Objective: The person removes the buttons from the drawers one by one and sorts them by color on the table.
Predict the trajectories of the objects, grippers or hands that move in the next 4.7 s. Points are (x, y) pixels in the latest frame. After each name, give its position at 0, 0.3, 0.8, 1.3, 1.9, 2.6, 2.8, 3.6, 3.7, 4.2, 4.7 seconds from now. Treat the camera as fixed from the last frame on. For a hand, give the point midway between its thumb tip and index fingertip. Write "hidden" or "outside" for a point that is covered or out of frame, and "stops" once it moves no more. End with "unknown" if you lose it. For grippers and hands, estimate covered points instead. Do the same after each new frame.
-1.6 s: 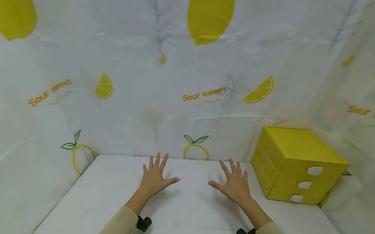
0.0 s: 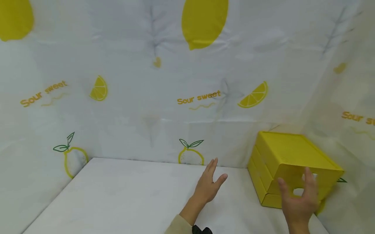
yellow three-drawer cabinet: (292, 168) (292, 168) (292, 168) (293, 170) (289, 171) (287, 173) (287, 173) (271, 172) (266, 171) (244, 170) (223, 167)
yellow drawer with white handle: (308, 176) (308, 176) (308, 176) (308, 176) (301, 178) (295, 178) (294, 178) (275, 176) (270, 176) (246, 174) (223, 172)
left hand: (226, 167) (236, 168) (252, 174) (270, 181) (270, 178) (264, 177) (261, 178) (245, 178) (240, 177) (219, 177) (199, 176)
right hand: (298, 173) (315, 176) (334, 186) (327, 188) (319, 192) (314, 195) (310, 196) (289, 193) (285, 192) (264, 189) (244, 185)

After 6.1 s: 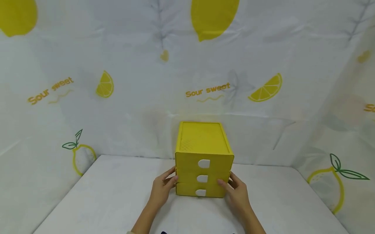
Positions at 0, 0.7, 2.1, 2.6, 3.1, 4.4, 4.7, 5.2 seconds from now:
yellow drawer with white handle: (204, 163) (204, 163) (204, 164) (205, 169) (205, 175) (206, 183) stops
left hand: (181, 172) (179, 152) (182, 149) stops
right hand: (227, 173) (238, 162) (211, 166) (212, 175) (215, 188) (215, 201) (217, 195) (214, 174)

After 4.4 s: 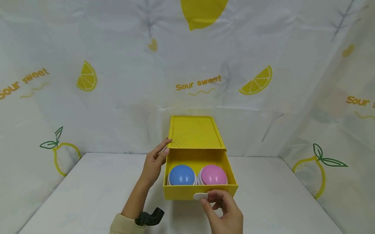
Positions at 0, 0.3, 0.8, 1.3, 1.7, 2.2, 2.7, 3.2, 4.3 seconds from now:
pink round button: (213, 176) (213, 176) (213, 176) (212, 177) (212, 175) (214, 171) (226, 160) (246, 155) (244, 165)
right hand: (209, 197) (212, 191) (208, 170) (209, 177) (212, 178) (215, 172) (228, 155) (253, 148) (252, 159)

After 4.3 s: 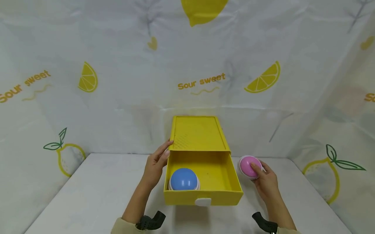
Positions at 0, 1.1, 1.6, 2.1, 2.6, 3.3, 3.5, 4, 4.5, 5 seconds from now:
pink round button: (250, 167) (248, 178) (248, 178) (246, 175) (242, 168) (237, 161) stops
right hand: (259, 161) (254, 171) (252, 177) (253, 176) (248, 168) (244, 161) (244, 161) (249, 152) (224, 153) (195, 168)

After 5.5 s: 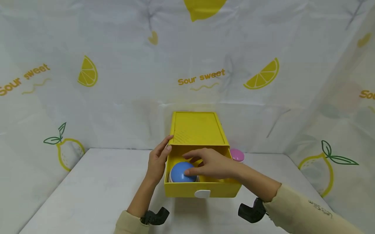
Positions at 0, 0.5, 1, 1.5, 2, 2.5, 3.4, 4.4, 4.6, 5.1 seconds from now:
blue round button: (183, 174) (183, 173) (183, 171) (189, 164) (209, 148) (240, 143) (260, 155) (254, 172) stops
right hand: (188, 166) (186, 171) (182, 170) (189, 159) (213, 141) (246, 135) (269, 148) (263, 164) (261, 166) (262, 168)

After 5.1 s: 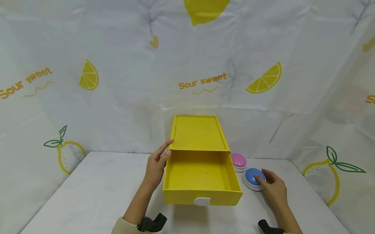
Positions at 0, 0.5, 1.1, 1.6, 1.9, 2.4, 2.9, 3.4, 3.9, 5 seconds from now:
blue round button: (254, 179) (255, 179) (255, 179) (254, 178) (250, 179) (246, 179) stops
right hand: (264, 173) (261, 176) (261, 178) (260, 178) (256, 178) (252, 179) (251, 177) (251, 164) (245, 173) (207, 205)

